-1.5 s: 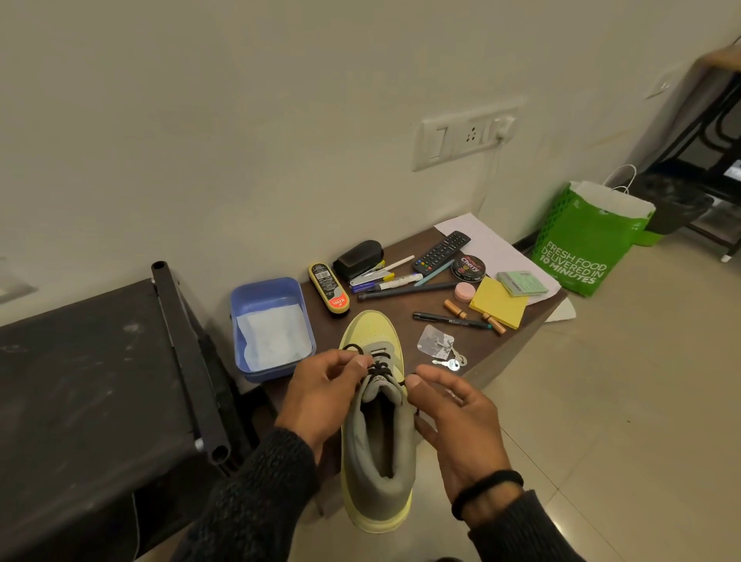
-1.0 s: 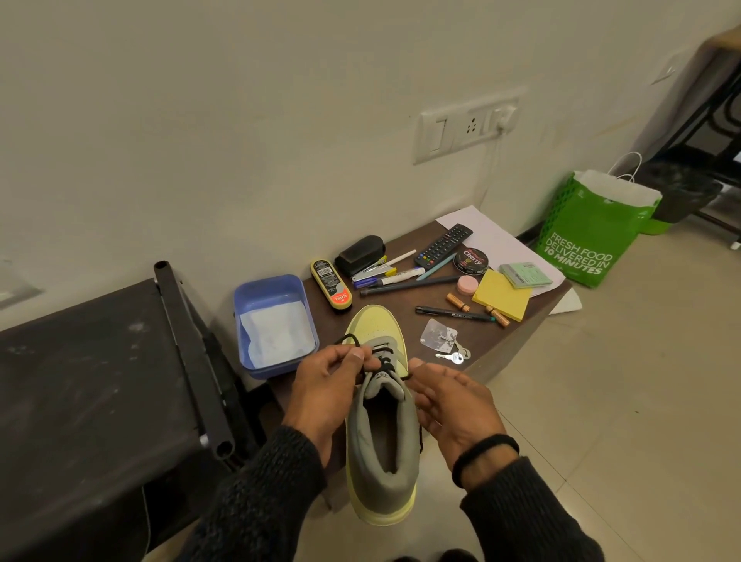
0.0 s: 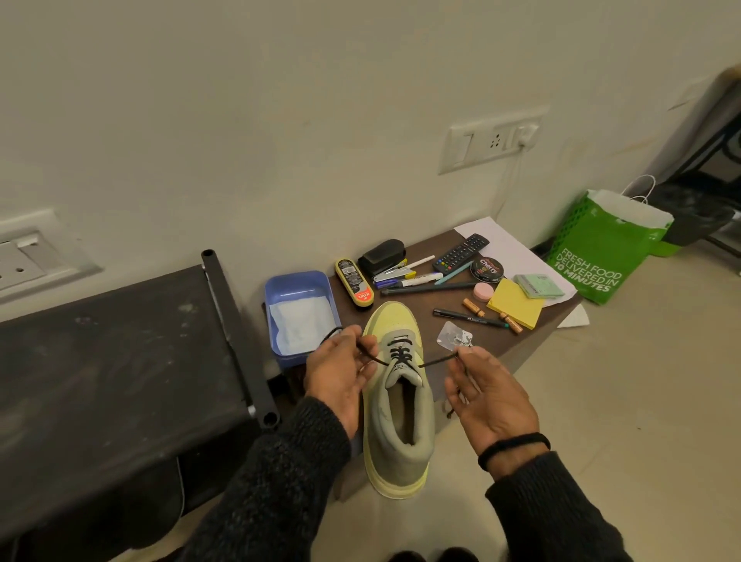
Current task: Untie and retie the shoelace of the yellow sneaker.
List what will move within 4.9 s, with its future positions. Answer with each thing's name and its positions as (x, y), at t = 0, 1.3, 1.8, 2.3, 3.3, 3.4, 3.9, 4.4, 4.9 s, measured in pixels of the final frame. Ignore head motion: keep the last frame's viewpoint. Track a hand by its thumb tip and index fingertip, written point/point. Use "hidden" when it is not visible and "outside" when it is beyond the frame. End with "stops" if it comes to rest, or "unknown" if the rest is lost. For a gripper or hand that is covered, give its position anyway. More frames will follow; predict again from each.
black shoelace: (402, 357) (491, 223) (487, 222) (434, 262) (415, 356) (415, 374) (426, 380) (412, 380) (394, 393)
left hand: (349, 334)/(361, 331) outside outside (453, 245)/(448, 232) (391, 386)/(396, 392) (414, 404)/(421, 412) (399, 381)/(419, 377) (417, 398)/(416, 406) (397, 417)/(404, 423)
right hand: (456, 353)/(464, 347) outside outside (622, 135)/(632, 141) (405, 323)/(420, 328) (399, 336)/(404, 332) (457, 457)/(429, 442) (441, 382)/(445, 377) (387, 382)/(418, 375)

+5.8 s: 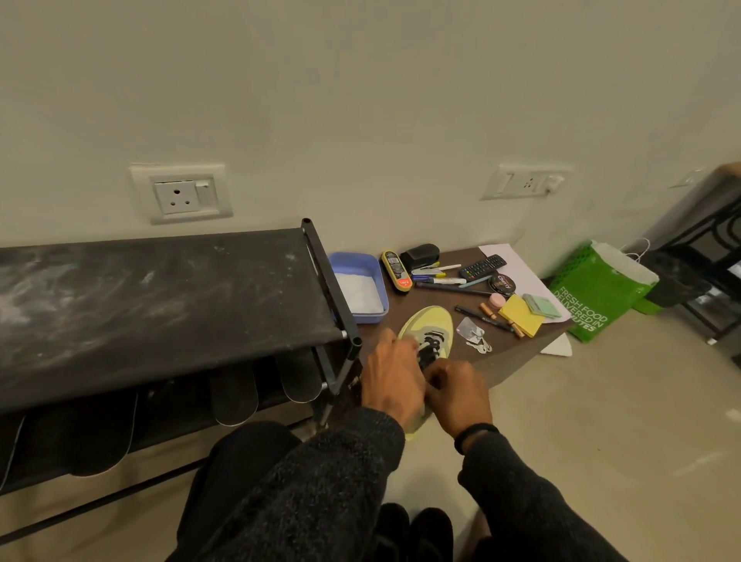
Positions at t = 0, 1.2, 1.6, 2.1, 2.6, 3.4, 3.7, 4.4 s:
yellow and grey sneaker: (425, 359) (438, 371) (433, 365) (431, 366) (428, 365) (447, 417) outside hidden
left hand: (411, 350)/(416, 345) (442, 348)/(443, 349) (441, 350)/(442, 335) (433, 371)/(426, 333) (432, 367)/(425, 335) (455, 425)/(453, 403) (440, 487)/(425, 444) unknown
right hand: (421, 383)/(418, 385) (441, 365)/(457, 355) (440, 353)/(465, 337) (431, 366)/(463, 345) (430, 358)/(454, 340) (457, 428)/(451, 401) (429, 496)/(421, 439) unknown

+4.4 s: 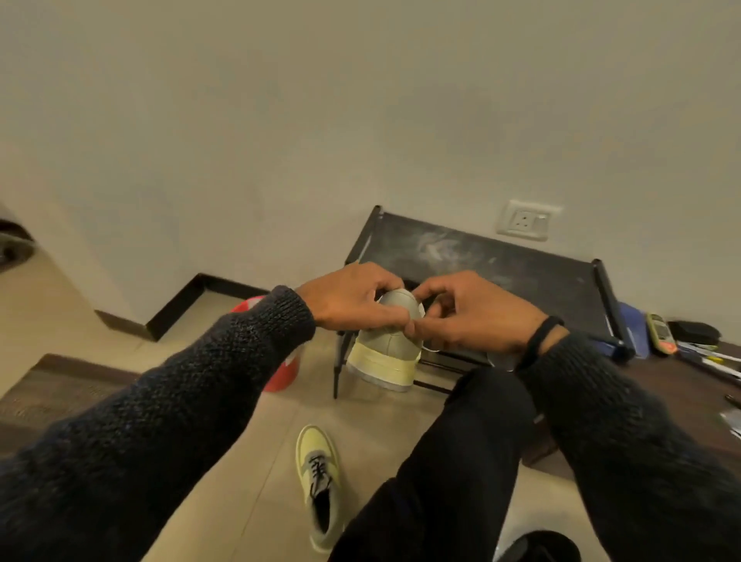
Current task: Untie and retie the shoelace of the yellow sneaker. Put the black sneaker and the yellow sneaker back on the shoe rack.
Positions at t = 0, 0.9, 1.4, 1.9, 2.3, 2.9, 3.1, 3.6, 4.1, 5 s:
yellow and grey sneaker: (388, 340) (253, 475) (258, 490) (273, 533) (273, 533) hidden hidden hidden hidden hidden
black sneaker: (535, 548) (535, 548) (535, 548) (535, 548) (535, 548) (535, 548) (535, 548) outside outside (667, 442)
black sneaker: (564, 552) (564, 552) (564, 552) (564, 552) (564, 552) (564, 552) (564, 552) outside outside outside
left hand: (414, 319)/(401, 319) (271, 498)/(267, 497) (276, 528)/(265, 522) (345, 407)/(344, 400) (504, 354)/(503, 346) (680, 528)/(675, 519) outside outside outside (734, 491)/outside
right hand: (404, 331)/(404, 313) (305, 477)/(297, 467) (313, 473)/(307, 461) (353, 399)/(349, 388) (519, 341)/(513, 338) (707, 561)/(694, 557) outside outside outside outside

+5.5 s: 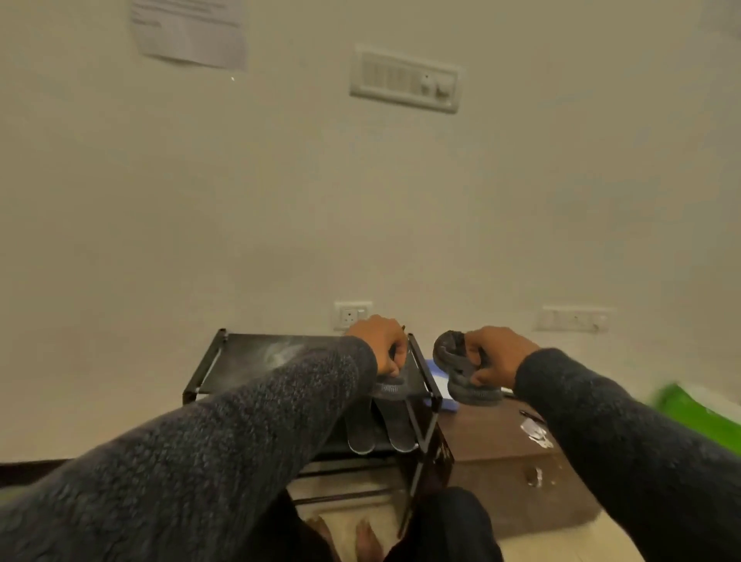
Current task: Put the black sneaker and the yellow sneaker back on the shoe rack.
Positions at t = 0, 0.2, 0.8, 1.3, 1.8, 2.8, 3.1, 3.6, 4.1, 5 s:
black sneaker: (390, 373) (357, 348) (369, 349) (367, 349) (357, 349) (348, 349) stops
black sneaker: (465, 371) (430, 355) (411, 347) (407, 346) (404, 347) stops
left hand: (394, 373)/(397, 368) (382, 358)/(385, 359) (370, 374)/(379, 370) (367, 379)/(375, 367) (364, 378)/(374, 367) (279, 367)/(279, 359) (118, 427)/(121, 413) outside outside outside
right hand: (477, 380)/(480, 364) (444, 374)/(446, 365) (413, 367)/(407, 357) (404, 372)/(397, 354) (404, 375)/(398, 357) (306, 356)/(312, 351) (161, 396)/(165, 385) outside outside outside

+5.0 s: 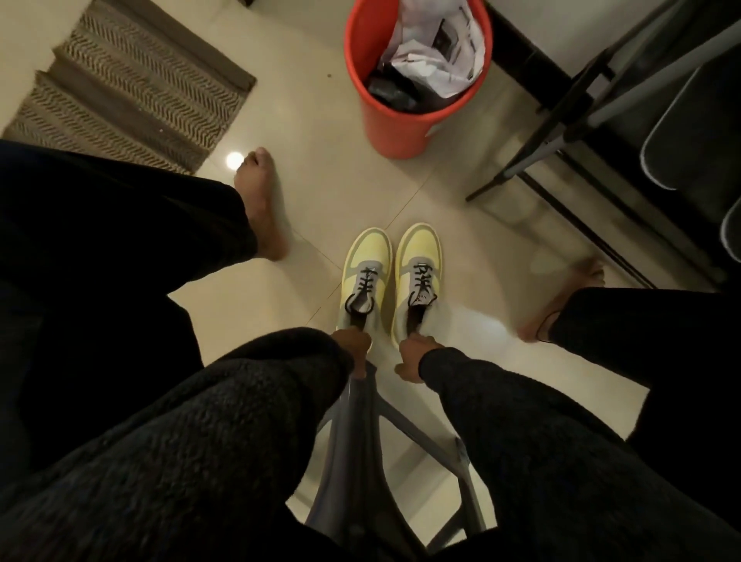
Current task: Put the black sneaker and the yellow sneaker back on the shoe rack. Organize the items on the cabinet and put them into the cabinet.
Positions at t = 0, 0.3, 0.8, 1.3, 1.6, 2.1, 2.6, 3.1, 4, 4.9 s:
yellow and grey sneaker: (364, 290) (366, 277) (394, 331) (545, 530) hidden hidden hidden outside outside outside
yellow and grey sneaker: (418, 286) (423, 298) (492, 410) outside hidden hidden outside outside outside outside
left hand: (364, 373)/(360, 354) (364, 317)/(364, 309) (415, 300)/(419, 293) outside unknown
right hand: (397, 368)/(410, 358) (415, 331)/(428, 310) (488, 360)/(497, 356) outside unknown

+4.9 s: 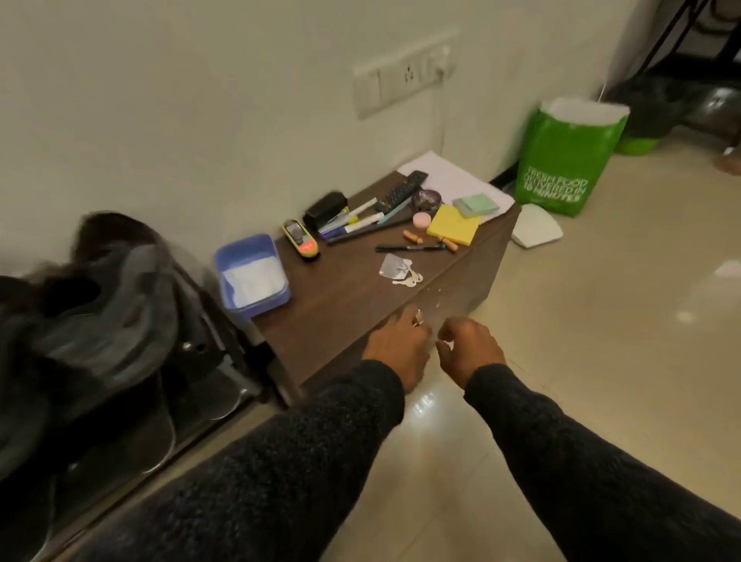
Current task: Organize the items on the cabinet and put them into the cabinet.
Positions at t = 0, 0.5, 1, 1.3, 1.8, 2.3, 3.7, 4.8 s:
brown cabinet door: (353, 365) (353, 365) (363, 365) (373, 370) (392, 382) (401, 404) (379, 494) hidden
brown cabinet door: (469, 278) (469, 278) (469, 278) (469, 278) (469, 278) (469, 278) (470, 267) (518, 325)
left hand: (431, 352)/(426, 336) (437, 323)/(433, 306) (423, 311)/(425, 303) (436, 311)/(432, 289) (472, 325)/(454, 311) (495, 369)/(484, 369) (435, 345)/(425, 338) (558, 311)/(569, 298)
right hand: (437, 345)/(438, 342) (443, 300)/(437, 300) (423, 328)/(422, 333) (428, 328)/(428, 326) (448, 371)/(443, 357) (474, 399)/(487, 400) (424, 317)/(412, 314) (556, 360)/(557, 360)

